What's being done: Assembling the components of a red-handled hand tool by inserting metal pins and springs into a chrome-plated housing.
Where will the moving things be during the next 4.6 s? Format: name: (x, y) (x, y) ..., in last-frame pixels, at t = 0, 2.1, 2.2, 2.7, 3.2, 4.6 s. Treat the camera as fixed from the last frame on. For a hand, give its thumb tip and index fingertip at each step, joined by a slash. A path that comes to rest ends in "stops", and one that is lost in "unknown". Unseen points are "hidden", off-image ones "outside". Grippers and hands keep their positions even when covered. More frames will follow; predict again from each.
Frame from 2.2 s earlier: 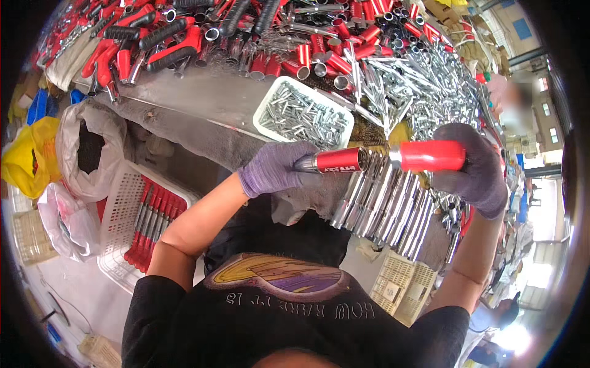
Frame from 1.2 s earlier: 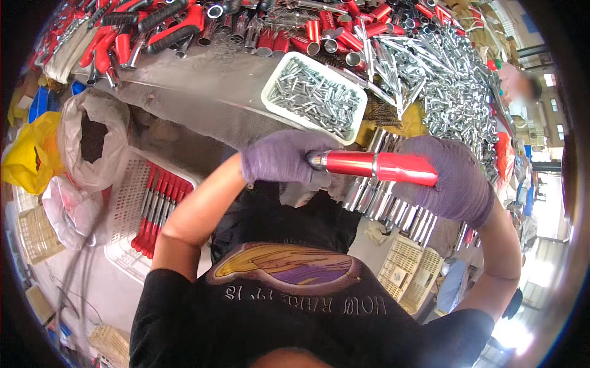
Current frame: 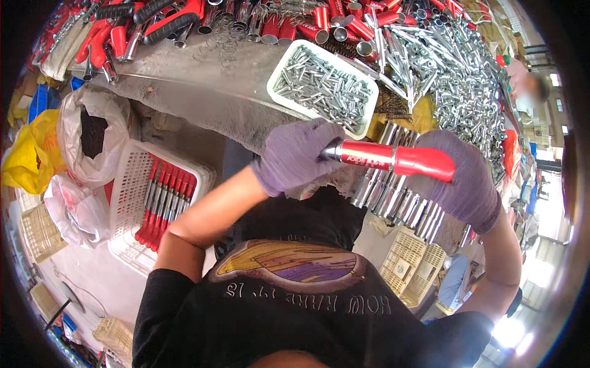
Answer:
red pistol-grip handle: (425, 164) (418, 201) (418, 204) (367, 195) hidden (299, 212)
chrome barrel with red sleeve: (334, 151) (347, 145) (351, 145) (333, 110) (360, 179) (353, 167)
short steel nozzle: hidden hidden hidden hidden (460, 136) (380, 152)
left hand: (332, 156)/(334, 130) (332, 147)/(356, 133) (334, 140)/(359, 127) (306, 22)/(273, 38) (372, 200)/(370, 179) (370, 184)/(367, 178)
right hand: (411, 187)/(419, 152) (411, 215)/(404, 201) (412, 216)/(402, 205) (371, 222)/(354, 167) (453, 141)/(458, 140) (474, 94)/(474, 88)

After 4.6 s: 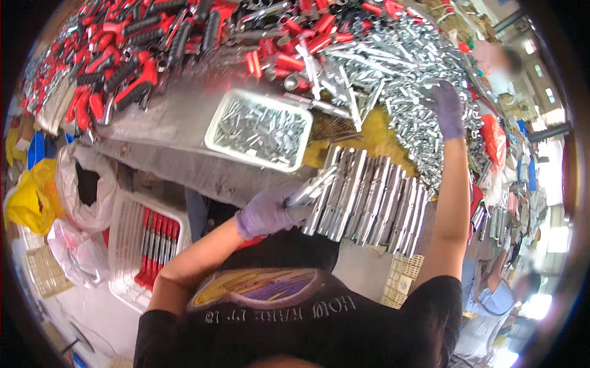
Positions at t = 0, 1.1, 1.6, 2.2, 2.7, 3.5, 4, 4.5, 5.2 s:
red pistol-grip handle: (249, 243) hidden (209, 244) (296, 270) (273, 245) (265, 242) (276, 258) (289, 277) (146, 300)
chrome barrel with red sleeve: (297, 198) (304, 212) (297, 221) (269, 241) (269, 232) (253, 222) (255, 219) (256, 217) (176, 275)
short steel nozzle: (323, 179) (331, 207) (333, 210) (253, 222) (267, 223) (252, 215) hidden hidden (186, 259)
left hand: (314, 212)/(315, 206) (317, 228)/(323, 207) (306, 238)/(310, 216) (268, 225)/(272, 224) (285, 231)/(291, 231) (302, 267)/(309, 246) (292, 249)/(300, 234) (235, 174)/(240, 175) (189, 277)/(189, 262)
right hand: (434, 95)/(434, 88) (330, 215)/(327, 188) (305, 239)/(321, 203) (311, 270)/(306, 254) (284, 255)/(283, 239) (289, 257)/(292, 240) (272, 238)/(276, 224) (309, 244)/(299, 251) (188, 263)/(183, 245)

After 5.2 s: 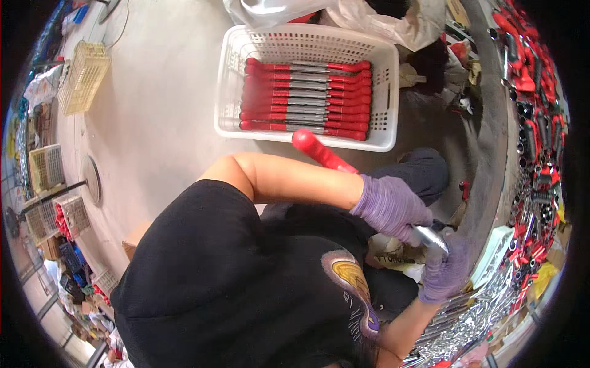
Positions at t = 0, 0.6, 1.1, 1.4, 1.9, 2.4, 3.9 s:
red pistol-grip handle: (318, 151) (256, 48) (258, 59) (284, 63) hidden hidden hidden
chrome barrel with red sleeve: (413, 228) (300, 66) (297, 68) (323, 71) hidden hidden hidden
chrome tube housing: hidden hidden hidden hidden hidden (471, 311) (483, 281)
left hand: (412, 244)/(413, 226) (320, 79)/(320, 71) (264, 75)/(263, 69) (333, 105)/(333, 97) (414, 260)/(428, 258) (467, 313)/(477, 299) (477, 283)/(486, 272)
right hand: (433, 246)/(448, 235) (406, 209)/(412, 201) (384, 208)/(388, 199) (376, 229)/(386, 219) (448, 306)/(447, 306) (469, 310)/(478, 308) (485, 314)/(500, 307)

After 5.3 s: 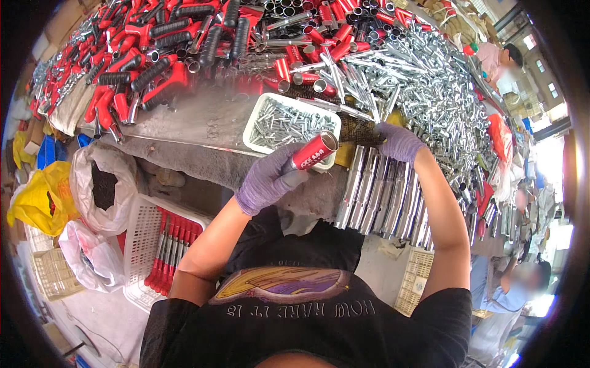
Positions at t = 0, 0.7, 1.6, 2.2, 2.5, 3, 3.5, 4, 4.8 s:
chrome tube housing: (289, 165) (286, 165) (290, 166) (283, 171) (282, 168) (293, 175) (300, 180) (297, 186) (298, 187)
red printed sleeve: (314, 151) (311, 149) (319, 150) (308, 153) (308, 150) (326, 164) (334, 174) (332, 179) (333, 183)
red pistol-grip handle: (245, 29) (245, 29) (245, 29) (245, 33) (268, 9) (380, 138) (374, 167) stops
dark coil spring: (371, 134) (394, 131) (366, 106) (336, 129) (333, 125) (352, 153) hidden hidden hidden
left hand: (306, 175)/(303, 148) (304, 174)/(301, 144) (305, 180)/(309, 147) (301, 184)/(303, 159) (301, 183)/(303, 158) (306, 191)/(308, 166) (310, 201)/(317, 170) (312, 201)/(306, 174) (310, 203)/(306, 176)
right hand: (379, 144)/(378, 133) (399, 133)/(398, 126) (360, 121)/(358, 110) (241, 30)/(263, 14) (271, 5)/(269, 2) (391, 169)/(385, 119) (383, 189)/(367, 156) (372, 191)/(372, 156) (368, 187)/(373, 159)

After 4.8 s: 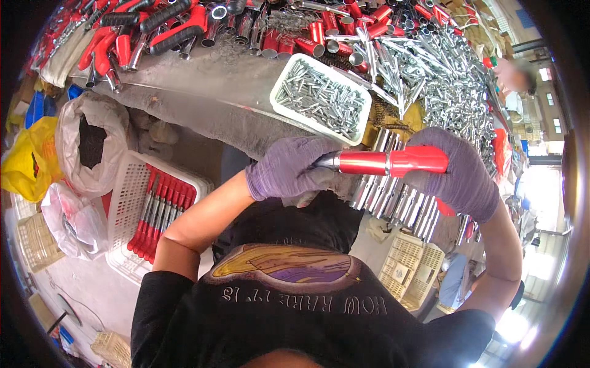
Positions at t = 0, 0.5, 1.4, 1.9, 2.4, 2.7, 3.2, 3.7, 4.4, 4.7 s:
chrome tube housing: (324, 161) (331, 161) (310, 164) (308, 164) (293, 128) (271, 46) (315, 148) (367, 174) (353, 188) (351, 191)
red printed sleeve: (362, 163) (366, 165) (351, 173) (340, 178) (347, 152) (342, 109) hidden hidden hidden hidden
red pistol-grip handle: (420, 161) (428, 175) (420, 199) (387, 201) (409, 191) (389, 166) (323, 223) (314, 198) (304, 185) (302, 186)
short steel nozzle: hidden hidden hidden hidden hidden hidden (444, 105) (408, 158) (372, 184) (370, 184)
left hand: (334, 180)/(335, 151) (335, 175)/(336, 152) (323, 178)/(339, 154) (328, 179)/(341, 153) (318, 145)/(331, 121) (256, 25)/(266, 15) (304, 176)/(342, 139) (378, 187)/(369, 185) (366, 205)/(357, 187) (362, 207)/(358, 190)
right hand: (410, 177)/(415, 149) (411, 187)/(415, 158) (400, 202)/(393, 196) (399, 210)/(402, 195) (393, 192)/(385, 188) (367, 189)/(385, 147) (441, 104)/(453, 106) (420, 152)/(414, 139) (460, 75)/(461, 77) (461, 89)/(462, 90)

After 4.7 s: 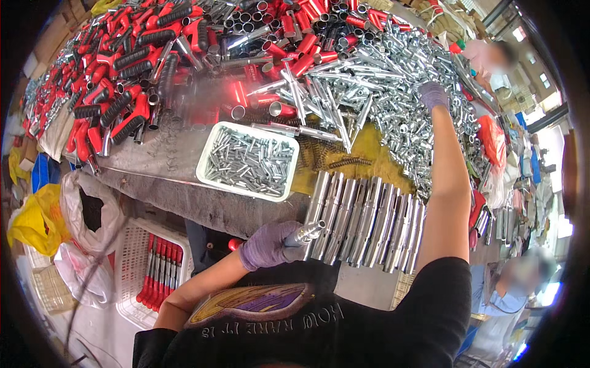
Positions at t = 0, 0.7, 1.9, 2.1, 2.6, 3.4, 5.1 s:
chrome tube housing: (295, 239) (309, 233) (307, 239) (279, 248) (267, 240) (274, 248) (250, 238)
red pistol-grip handle: (235, 245) (228, 246) (228, 238) (239, 252) (300, 273) (283, 263) (300, 291)
short steel nozzle: (314, 228) (327, 228) (333, 240) (291, 234) (248, 227) (261, 241) (226, 220)
left hand: (305, 253)/(305, 236) (315, 252)/(316, 232) (311, 262)/(315, 239) (287, 267)/(287, 254) (261, 228)/(264, 232) (278, 243)/(286, 249) (222, 210)/(228, 213)
right hand: (420, 86)/(422, 87) (323, 232)/(314, 215) (299, 257)/(319, 234) (289, 288)/(303, 256) (295, 277)/(299, 261) (280, 272)/(280, 255) (294, 277)/(287, 278)

